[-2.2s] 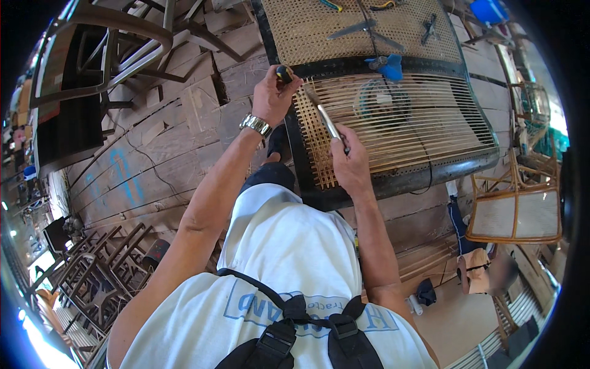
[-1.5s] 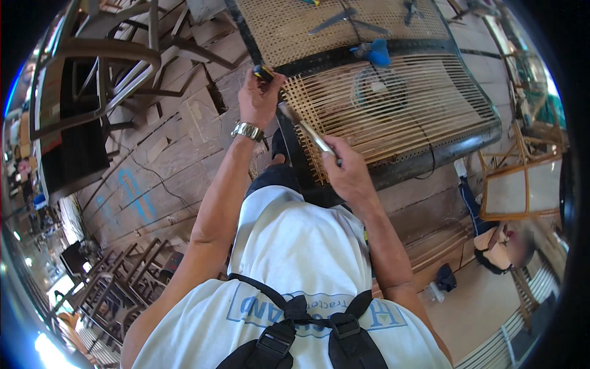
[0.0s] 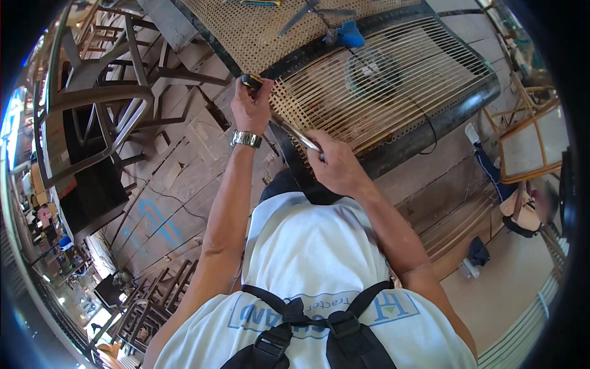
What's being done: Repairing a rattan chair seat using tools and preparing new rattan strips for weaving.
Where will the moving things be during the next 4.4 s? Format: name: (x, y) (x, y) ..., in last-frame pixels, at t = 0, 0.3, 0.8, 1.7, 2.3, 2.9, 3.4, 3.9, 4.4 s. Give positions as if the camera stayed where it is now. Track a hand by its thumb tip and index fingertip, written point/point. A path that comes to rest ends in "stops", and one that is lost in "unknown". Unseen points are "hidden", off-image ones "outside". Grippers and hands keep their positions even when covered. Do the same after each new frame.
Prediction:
black and yellow screwdriver: (254, 84) (261, 75) (256, 75) (267, 75) (273, 73) (276, 81) (279, 87) (209, 137) (229, 166)
small metal-handled hammer: (300, 137) (323, 106) (311, 100) (327, 98) (329, 102) (331, 104) (331, 111) (390, 103) (397, 114)
left hand: (271, 82)/(259, 81) (276, 75)/(265, 75) (269, 75)/(261, 73) (283, 79)/(272, 75) (290, 79)/(276, 76) (295, 87)/(277, 82) (296, 91)/(280, 88) (218, 132)/(211, 131) (232, 161)/(227, 158)
right hand: (312, 147)/(308, 135) (334, 123)/(334, 113) (324, 114)/(321, 105) (341, 117)/(338, 109) (344, 123)/(339, 114) (348, 126)/(344, 115) (353, 131)/(348, 121) (410, 139)/(406, 122) (415, 142)/(411, 128)

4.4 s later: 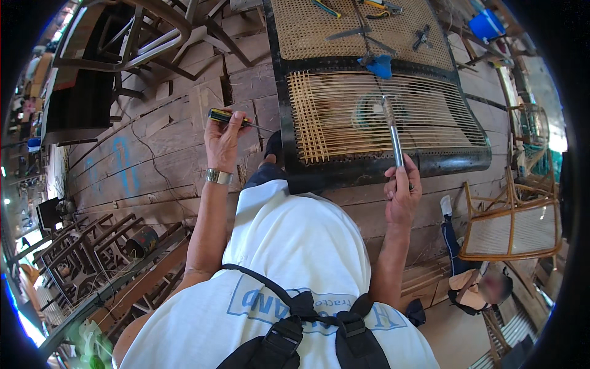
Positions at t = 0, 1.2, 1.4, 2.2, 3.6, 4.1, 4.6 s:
black and yellow screwdriver: (230, 118) (238, 94) (241, 96) (248, 130) (260, 86) (264, 78) (283, 63)
small metal-handled hammer: (395, 138) (358, 96) (360, 92) (344, 99) (348, 91) (347, 70) (301, 57)
left hand: (236, 114)/(232, 111) (240, 94)/(236, 95) (241, 99)/(236, 98) (246, 139)/(239, 139) (266, 87)/(257, 89) (274, 82)/(264, 83) (280, 58)/(286, 65)
right hand: (401, 167)/(402, 155) (383, 110)/(375, 104) (386, 102)/(379, 98) (371, 101)/(361, 100) (378, 95)/(368, 93) (374, 80)/(364, 74) (314, 90)/(310, 73)

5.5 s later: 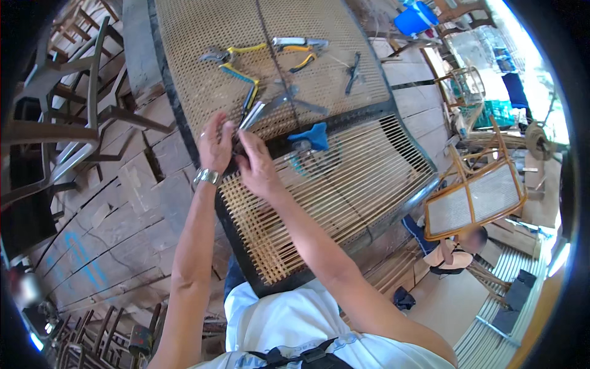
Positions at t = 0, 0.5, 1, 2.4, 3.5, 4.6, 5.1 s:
black and yellow screwdriver: (245, 132) (260, 109) (260, 109) (260, 109) (260, 109) hidden hidden
small metal-handled hammer: (252, 116) (250, 131) stops
left hand: (229, 125)/(222, 114) (248, 140)/(240, 120) (383, 310)/(398, 280) (397, 215)/(401, 196) (415, 178)/(414, 166) (383, 45)/(367, 36) (330, 25)/(321, 19)
right hand: (240, 157)/(243, 129) (343, 241)/(344, 229) (395, 266)/(369, 246) (313, 325)/(311, 322) (420, 224)/(417, 224) (433, 137)/(431, 140) (432, 123)/(429, 127)

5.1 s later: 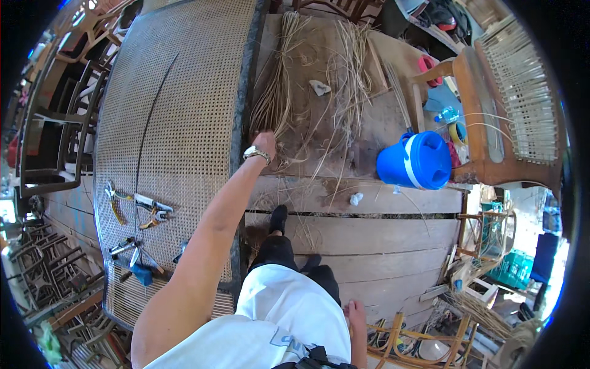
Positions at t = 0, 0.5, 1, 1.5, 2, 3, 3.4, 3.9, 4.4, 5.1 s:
loose tied bundle of rattan strips: (279, 78) (279, 78) (281, 84) (278, 111) (305, 137) (344, 131) (360, 130) (383, 178) (324, 247) (180, 316)
left hand: (275, 141)/(269, 129) (270, 143)/(260, 134) (273, 135)/(261, 122) (282, 167)/(284, 164) (303, 211)/(297, 194) (314, 204)/(306, 190) (302, 162)/(278, 142) (308, 163)/(299, 159) (293, 300)/(289, 301) (208, 362)/(212, 356)
right hand: (350, 304)/(346, 304) (359, 280)/(357, 279) (347, 288)/(347, 287) (356, 197)/(356, 188) (310, 164)/(310, 153) (342, 128)/(340, 129) (366, 112)/(357, 120) (384, 165)/(375, 172) (325, 169)/(320, 180) (344, 151)/(327, 159)

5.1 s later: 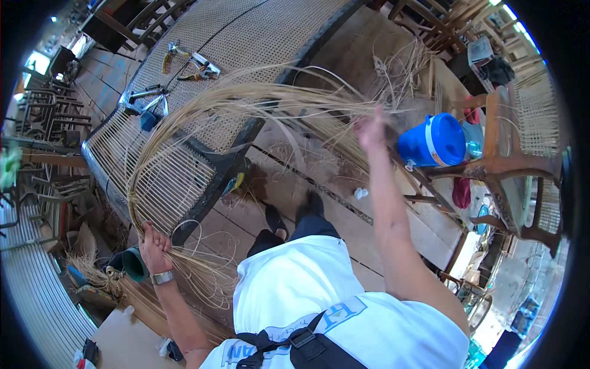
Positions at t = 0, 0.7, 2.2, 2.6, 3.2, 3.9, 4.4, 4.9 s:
loose tied bundle of rattan strips: (166, 129) (171, 301) (274, 212) (279, 194) (258, 211) (258, 211) (249, 252) (223, 299)
left hand: (142, 225)/(150, 223) (168, 339)/(179, 346) (243, 273)/(233, 270) (234, 281)/(220, 270) (232, 294)/(226, 276) (226, 283)/(220, 278) (246, 315)/(205, 303) (242, 310)/(234, 302)
right hand: (379, 107)/(362, 110) (368, 91)/(366, 95) (300, 201)/(301, 194) (307, 181)/(308, 172) (294, 177)/(294, 175) (292, 177)/(295, 173) (280, 226)/(278, 220) (221, 301)/(217, 295)

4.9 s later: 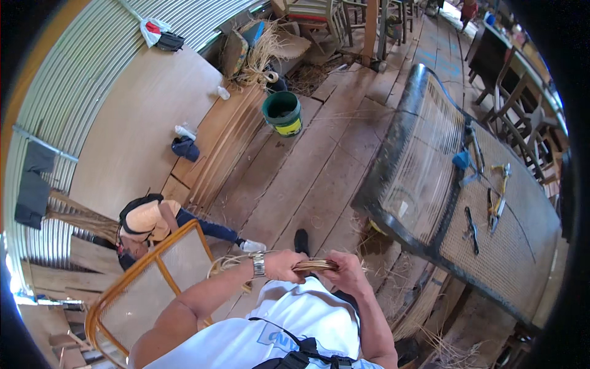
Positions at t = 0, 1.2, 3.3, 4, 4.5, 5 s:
loose tied bundle of rattan strips: (315, 266) (241, 122) (262, 40) (226, 56) stops
folded bundle of rattan strips: (258, 72) (258, 72) (258, 72) (263, 78) (260, 84) (240, 87)
left hand: (303, 287)/(305, 271) (214, 115)/(218, 114) (223, 57)/(223, 61) (222, 76)/(217, 78) (229, 87)/(227, 90) (240, 79)/(243, 84)
right hand: (318, 268)/(324, 264) (230, 119)/(229, 118) (294, 32)/(296, 28) (276, 83)/(282, 78) (262, 90)/(267, 93) (239, 83)/(238, 86)

